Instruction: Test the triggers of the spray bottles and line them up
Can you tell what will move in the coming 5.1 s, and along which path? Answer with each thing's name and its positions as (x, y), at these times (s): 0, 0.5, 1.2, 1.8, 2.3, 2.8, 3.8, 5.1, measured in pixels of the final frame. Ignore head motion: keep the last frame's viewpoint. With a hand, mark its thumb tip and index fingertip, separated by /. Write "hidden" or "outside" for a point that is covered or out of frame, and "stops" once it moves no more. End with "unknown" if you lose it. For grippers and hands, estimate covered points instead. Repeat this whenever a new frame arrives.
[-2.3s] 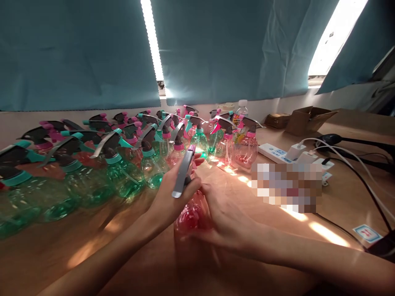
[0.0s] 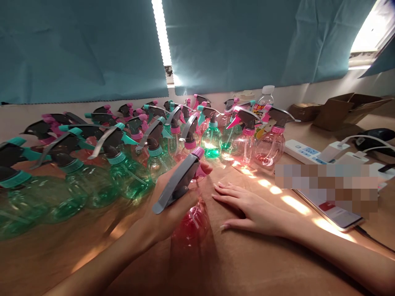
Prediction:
pink spray bottle with grey head: (188, 206) (188, 205) (184, 202) (183, 204) (178, 206) (181, 203) stops
left hand: (198, 189)/(208, 171) (201, 189)/(209, 163) (199, 190)/(211, 172) (198, 191)/(211, 169) (195, 193)/(210, 184) (196, 189)/(204, 182) (199, 188)/(212, 167) (197, 190)/(210, 171)
right hand: (226, 232)/(212, 196) (225, 221)/(215, 192) stops

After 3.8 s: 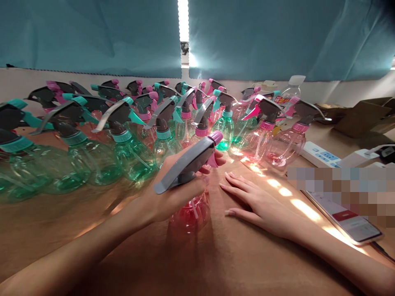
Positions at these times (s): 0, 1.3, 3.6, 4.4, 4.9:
left hand: (210, 178)/(228, 156) (208, 179)/(226, 160) (208, 178)/(221, 159) (206, 178)/(211, 175) (208, 175)/(221, 157)

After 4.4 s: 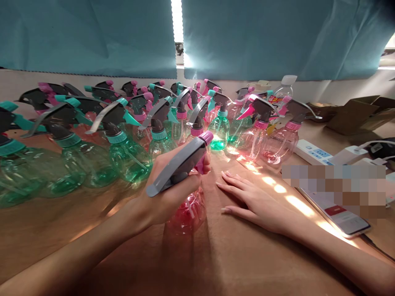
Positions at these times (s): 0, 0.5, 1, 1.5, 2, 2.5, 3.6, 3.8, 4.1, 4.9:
pink spray bottle with grey head: (184, 192) (187, 191) (186, 191) (186, 191) (186, 193) (186, 195) (233, 148) (229, 145) (226, 142) (228, 138)
pink spray bottle with grey head: (257, 131) (257, 131) (257, 131) (257, 131) (257, 131) (257, 131) (257, 131) (257, 131) (257, 131) (291, 125)
left hand: (200, 177)/(205, 174) (203, 174)/(215, 156) (207, 175)/(219, 149) (208, 178)/(218, 159) (199, 180)/(214, 167) (201, 176)/(206, 170) (215, 188)/(216, 175) (216, 192)/(217, 182) (223, 189)/(225, 181) (237, 118)/(225, 117)
right hand: (225, 213)/(216, 184) (224, 213)/(217, 184) (223, 213)/(217, 184) (224, 213)/(218, 184) (224, 213)/(217, 184) (224, 214)/(215, 190) (229, 161)/(238, 148) (226, 153)/(233, 143) (224, 150)/(229, 140) (260, 110)/(266, 116)

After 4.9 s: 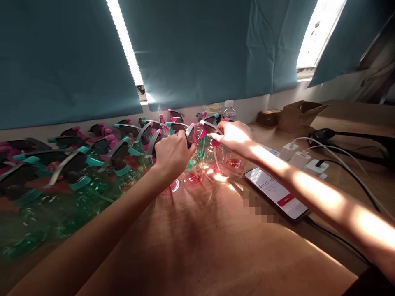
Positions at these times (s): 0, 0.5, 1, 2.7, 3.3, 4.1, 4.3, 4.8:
pink spray bottle with grey head: (219, 150) (223, 164) (193, 225) (159, 223) stops
left hand: (192, 145)/(184, 144) (192, 149)/(181, 147) (207, 229)/(197, 185) (161, 203)/(169, 202) (164, 208)/(172, 183) (161, 207)/(171, 193) (163, 205)/(172, 188) (161, 204)/(170, 190)
right hand: (210, 134)/(218, 137) (219, 146)/(222, 138) (176, 220)/(185, 164) (196, 241)/(187, 204) (198, 240)/(188, 205) unknown

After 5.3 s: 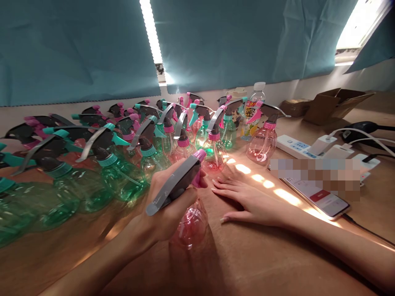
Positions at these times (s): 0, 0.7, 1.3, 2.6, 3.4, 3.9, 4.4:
pink spray bottle with grey head: (188, 207) (190, 199) (190, 199) hidden (189, 200) stops
left hand: (194, 188)/(199, 188) (198, 181)/(203, 169) (201, 184)/(207, 172) unknown

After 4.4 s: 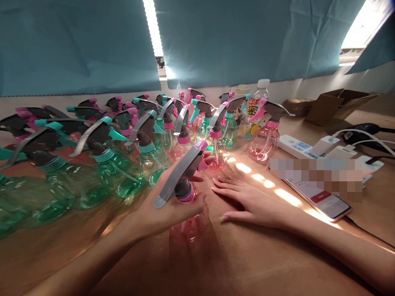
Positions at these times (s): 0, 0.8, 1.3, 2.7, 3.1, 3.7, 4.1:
pink spray bottle with grey head: (189, 199) (188, 202) (190, 199) (191, 200) (194, 201) (200, 203) (204, 211)
left hand: (202, 193)/(208, 166) (200, 190)/(207, 174) (202, 191)/(209, 160) (199, 189)/(209, 173) unknown
right hand: (224, 224)/(212, 188) (224, 224)/(211, 188) (225, 224)/(211, 189) (224, 226)/(212, 190) (223, 234)/(210, 196) (205, 251)/(198, 198) (182, 263)/(189, 198)

